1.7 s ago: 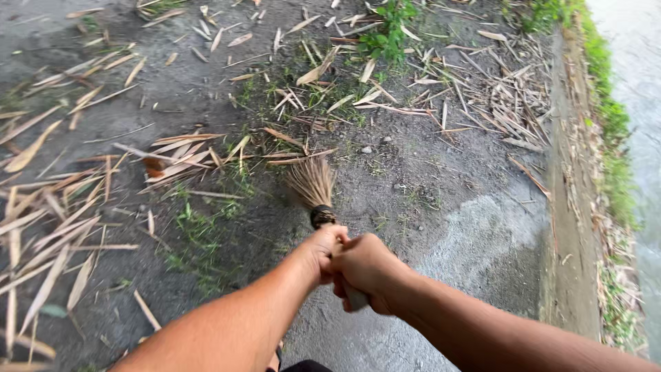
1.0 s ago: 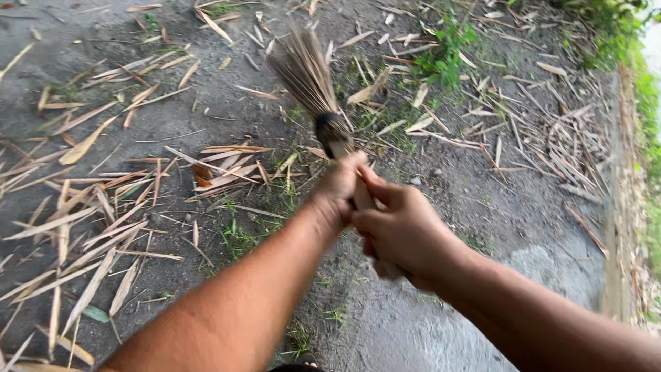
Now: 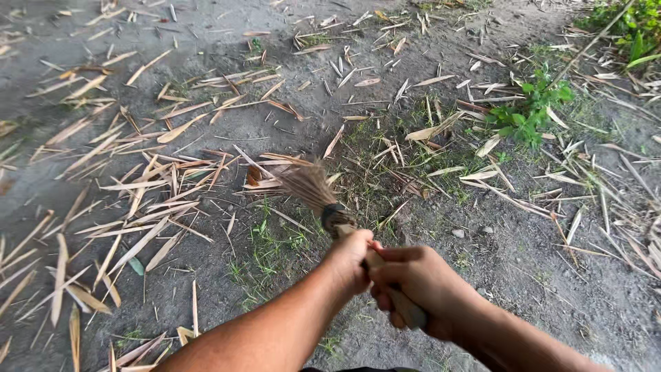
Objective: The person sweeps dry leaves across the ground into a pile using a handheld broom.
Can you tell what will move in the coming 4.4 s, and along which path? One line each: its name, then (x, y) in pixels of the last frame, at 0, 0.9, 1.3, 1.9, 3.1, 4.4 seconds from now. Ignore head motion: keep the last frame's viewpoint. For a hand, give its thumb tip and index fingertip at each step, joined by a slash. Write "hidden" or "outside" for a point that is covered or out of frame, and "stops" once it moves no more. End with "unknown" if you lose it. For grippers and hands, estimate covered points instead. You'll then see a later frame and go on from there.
stick broom with wooden handle: (336, 217) (257, 340) outside (285, 339) (223, 369) outside
dry bamboo leaves: (150, 202) (150, 202) (150, 202) (143, 308) (155, 299) (154, 199)
left hand: (372, 234)/(372, 240) (293, 311)/(299, 323) outside (329, 295)/(340, 299) (268, 333)/(288, 333) outside
right hand: (371, 270)/(365, 262) outside outside outside outside outside

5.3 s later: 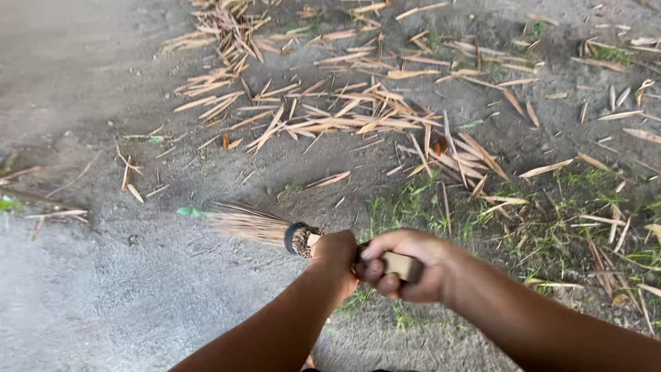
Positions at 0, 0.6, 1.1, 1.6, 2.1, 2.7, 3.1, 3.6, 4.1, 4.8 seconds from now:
stick broom with wooden handle: (301, 240) (407, 232) (436, 170) (208, 178) (229, 185) (214, 143) (272, 153) (332, 93) (251, 102) (208, 142)
dry bamboo leaves: (356, 114) (356, 114) (390, 118) (341, 105) (341, 105) (327, 84) (347, 59) (392, 53) (377, 111) (377, 111)
left hand: (349, 236)/(353, 240) (441, 243)/(442, 246) (449, 179)/(443, 205) (255, 188)/(261, 193) (297, 195)/(299, 206) (255, 158)/(263, 167) (311, 168)/(313, 169) (353, 109)/(349, 123) (272, 111)/(274, 123) (254, 174)/(252, 175)
right hand: (370, 256)/(365, 258) (484, 277)/(477, 280) (460, 235)/(452, 238) (242, 214)/(248, 219) (266, 195)/(264, 203) (242, 174)/(247, 181) (301, 164)/(301, 169) (369, 141)/(370, 147) (293, 128)/(281, 147) (229, 149)/(233, 156)

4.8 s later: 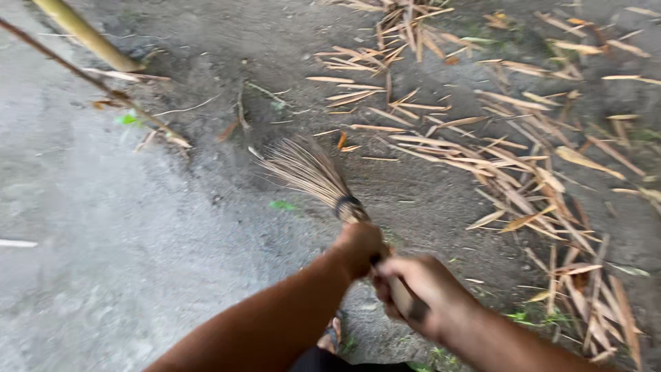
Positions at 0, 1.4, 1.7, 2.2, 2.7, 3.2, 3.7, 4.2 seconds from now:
stick broom with wooden handle: (350, 210) (649, 176) (471, 134) (477, 137) (352, 71) (417, 95) (365, 39) (446, 87)
dry bamboo leaves: (501, 170) outside outside (552, 114) (515, 60) (512, 102) (529, 119) (529, 119)
left hand: (374, 259)/(371, 256) (625, 216)/(604, 225) (482, 164)/(486, 174) (493, 169)/(486, 173) (383, 116)/(386, 125) (438, 119)/(438, 130) (400, 63)/(400, 76) (469, 112)/(472, 123)
right hand: (382, 267)/(381, 274) (621, 236)/(601, 239) (514, 192)/(512, 199) (476, 168)/(471, 173) (375, 106)/(375, 114) (414, 111)/(414, 115) (392, 54)/(389, 63) (472, 102)/(467, 109)

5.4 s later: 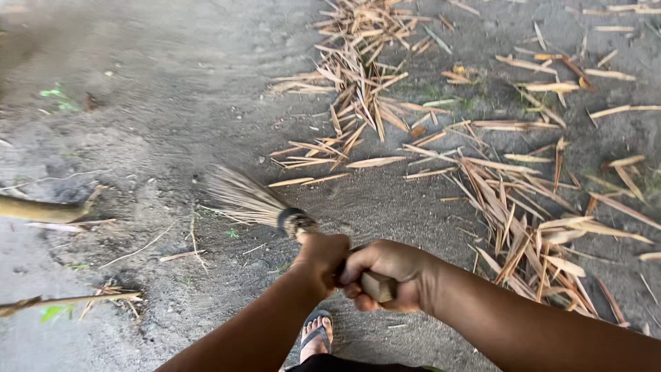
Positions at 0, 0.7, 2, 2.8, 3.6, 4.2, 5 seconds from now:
stick broom with wooden handle: (296, 224) (296, 149) (272, 178) (431, 90) (435, 71) (287, 83) (308, 39)
dry bamboo leaves: (511, 222) (466, 183) (439, 141) (569, 95) (475, 76) (435, 54) (402, 17)
left hand: (351, 252)/(352, 257) (328, 195)/(322, 188) (330, 198)/(338, 206) (458, 129)/(461, 137) (438, 110)/(437, 116) (326, 109)/(327, 115) (345, 83)/(347, 91)
right hand: (342, 277)/(342, 279) (298, 224)/(298, 217) (312, 217)/(312, 218) (463, 146)/(455, 150) (399, 107)/(399, 111) (315, 103)/(317, 104) (322, 82)/(320, 82)

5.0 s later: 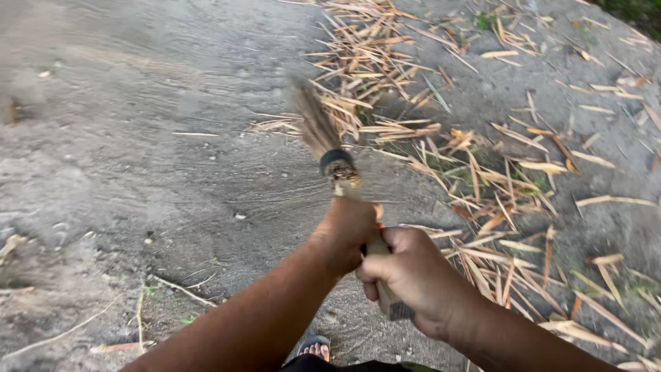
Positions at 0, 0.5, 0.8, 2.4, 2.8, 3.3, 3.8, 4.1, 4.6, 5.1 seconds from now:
stick broom with wooden handle: (340, 170) (342, 201) (371, 155) (304, 148) (327, 90) (340, 127) (411, 92) (352, 122) (434, 169) (340, 126)
dry bamboo leaves: (485, 207) (455, 163) (491, 163) (403, 95) (391, 68) (441, 71) (511, 51) (519, 59) (493, 120) (462, 125)
left hand: (375, 217)/(374, 222) (378, 232)/(378, 234) (402, 182)/(396, 196) (330, 196)/(328, 196) (336, 118)/(339, 122) (357, 160)/(350, 165) (419, 127)/(413, 129) (385, 143)/(376, 153) (444, 201)/(443, 209) (367, 145)/(353, 151)
right hand: (366, 272)/(360, 266) (372, 259)/(370, 261) (413, 261)/(407, 237) (299, 114)/(303, 110) (312, 86)/(320, 78) (362, 123)/(362, 145) (429, 97)/(422, 107) (410, 117)/(396, 140) (438, 160)/(432, 172) (420, 155)/(409, 155)

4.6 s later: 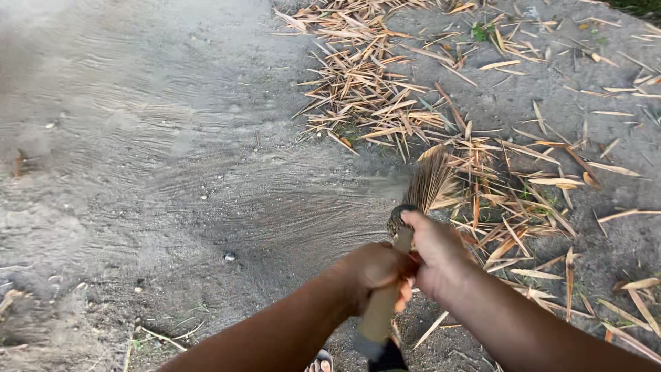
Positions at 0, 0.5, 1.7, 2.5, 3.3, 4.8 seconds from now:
stick broom with wooden handle: (404, 227) (302, 181) (333, 133) (297, 86) (441, 79) (293, 43)
dry bamboo leaves: (465, 170) (459, 149) (459, 149) (459, 149) (479, 94) (428, 23)
left hand: (416, 266)/(417, 274) (332, 201)/(320, 205) (359, 151)/(348, 153) (313, 111)/(306, 121) (432, 109)/(427, 114) (310, 58)/(306, 65)
right hand: (409, 215)/(406, 227) (381, 217)/(377, 211) (427, 152)/(418, 163) (371, 109)/(373, 125) (453, 80)/(446, 96) (374, 56)/(369, 80)

